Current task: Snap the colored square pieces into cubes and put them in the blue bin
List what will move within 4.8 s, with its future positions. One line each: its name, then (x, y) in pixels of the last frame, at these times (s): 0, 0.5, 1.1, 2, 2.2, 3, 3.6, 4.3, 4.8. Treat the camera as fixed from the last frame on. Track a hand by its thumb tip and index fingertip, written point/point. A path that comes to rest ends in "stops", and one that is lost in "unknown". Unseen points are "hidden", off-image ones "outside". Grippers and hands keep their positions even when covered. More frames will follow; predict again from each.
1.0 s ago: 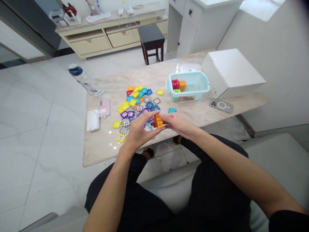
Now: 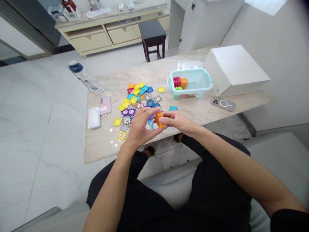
stack of orange square pieces: (160, 120) (161, 120) (170, 125) (170, 127) stops
left hand: (165, 126)/(162, 110) (168, 129)/(162, 109) (135, 113)/(130, 93) (132, 105)/(130, 100) (134, 105)/(133, 105) (134, 107)/(133, 105) (133, 107)/(132, 105) (127, 153)/(126, 149) (145, 175)/(142, 166)
right hand: (158, 120)/(157, 123) (158, 121)/(158, 124) (171, 128)/(171, 123) (171, 131)/(171, 124) (171, 131)/(171, 124) (171, 131)/(170, 124) (171, 132)/(170, 125) (192, 134)/(192, 125) (183, 150)/(181, 145)

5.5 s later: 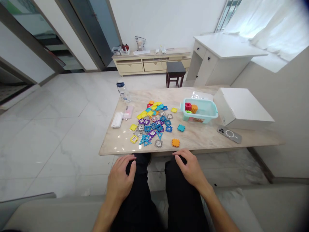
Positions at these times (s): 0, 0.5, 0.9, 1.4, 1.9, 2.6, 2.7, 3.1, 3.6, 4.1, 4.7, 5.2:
solid orange square piece: (158, 113) (157, 112) (158, 112) (150, 113) (166, 133) (178, 123) (177, 124) (179, 132) (177, 140) (177, 140) (176, 140) hidden
right hand: (176, 154)/(172, 154) (156, 114)/(157, 112) (159, 114)/(158, 111) (152, 112)/(155, 117) (168, 134)/(165, 133) (178, 126)/(175, 123) (177, 129)/(174, 123) (178, 137)/(178, 130) (180, 144)/(180, 139) (178, 145)/(179, 140) (177, 147)/(178, 139) (176, 146)/(177, 139)

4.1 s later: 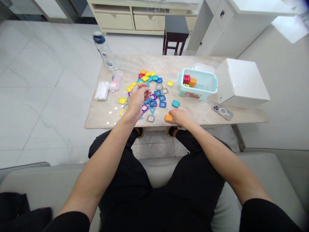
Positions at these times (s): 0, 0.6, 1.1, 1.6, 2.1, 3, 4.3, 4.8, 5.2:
stack of orange square pieces: (168, 119) (168, 119) (168, 118) (168, 118) (168, 118) (176, 101) (172, 103) (172, 104) (172, 107)
left hand: (149, 91)/(146, 86) (150, 91)/(148, 87) (150, 91)/(149, 87) (150, 91)/(150, 87) (150, 91)/(149, 87) (157, 93)/(155, 89) (174, 110)/(177, 96) (172, 111)/(177, 97) (173, 112)/(178, 99)
right hand: (170, 121)/(171, 116) (169, 123)/(170, 115) (167, 122)/(169, 115) (168, 121)/(169, 116) (168, 121)/(170, 115) (170, 106)/(171, 105) (172, 103)/(166, 106) (174, 99)/(167, 106) (173, 100)/(166, 107)

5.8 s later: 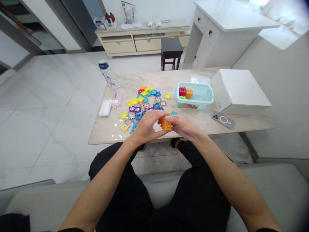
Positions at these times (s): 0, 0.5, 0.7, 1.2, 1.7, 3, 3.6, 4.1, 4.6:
stack of orange square pieces: (166, 123) (163, 119) (162, 118) (163, 119) (163, 120) (165, 123) (167, 114) (166, 113) (159, 117)
left hand: (169, 129)/(172, 115) (169, 126)/(167, 112) (168, 124)/(167, 112) (169, 126)/(167, 112) (169, 127)/(168, 113) (168, 128)/(170, 116) (162, 127)/(159, 107) (166, 118)/(161, 115) (162, 117)/(158, 117)
right hand: (164, 117)/(161, 122) (165, 115)/(161, 123) (163, 122)/(160, 127) (164, 120)/(161, 127) (163, 121)/(161, 128) (162, 125)/(162, 127) (162, 122)/(163, 116) (164, 118)/(163, 107) (159, 120)/(157, 110)

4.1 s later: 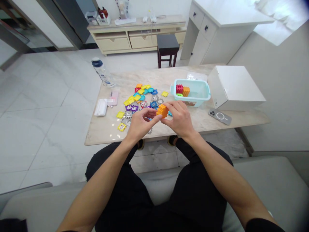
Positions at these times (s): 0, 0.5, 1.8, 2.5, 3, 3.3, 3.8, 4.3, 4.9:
stack of orange square pieces: (163, 111) (155, 115) (158, 115) (158, 119) (157, 120) (159, 116) (164, 121) (162, 123) (162, 123)
left hand: (163, 116)/(158, 113) (159, 115)/(155, 115) (153, 107)/(160, 114) (161, 119)/(161, 122) (161, 120)/(161, 124) (155, 109)/(155, 112) (135, 106)/(136, 106) (132, 108)/(132, 105) (134, 107)/(133, 105)
right hand: (161, 116)/(160, 105) (156, 118)/(154, 108) (152, 121)/(153, 107) (153, 124)/(150, 111) (153, 125)/(150, 112) (155, 121)/(154, 108) (163, 125)/(164, 119) (162, 127)/(163, 120) (162, 127)/(162, 120)

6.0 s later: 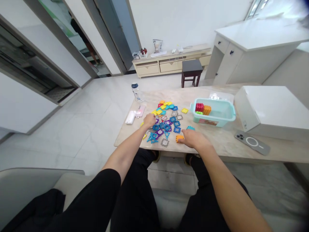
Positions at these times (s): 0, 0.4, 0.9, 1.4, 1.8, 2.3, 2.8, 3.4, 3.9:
orange piece with white window: hidden hidden hidden hidden hidden hidden (162, 105) (178, 115) (183, 123)
left hand: (159, 118)/(156, 116) (160, 117)/(160, 117) (163, 121)/(161, 120) (162, 124)/(160, 123) (160, 123)/(159, 123) (162, 123)/(161, 121) (167, 108)/(165, 107) (180, 114)/(176, 111) (177, 115)/(174, 114)
right hand: (179, 139)/(182, 135) (175, 135)/(178, 131) (174, 133)/(177, 129) (175, 134)/(179, 130) (174, 135)/(177, 131) (173, 136)/(177, 131) (176, 131)/(179, 128) (180, 119)/(182, 109) (181, 127)/(181, 115)

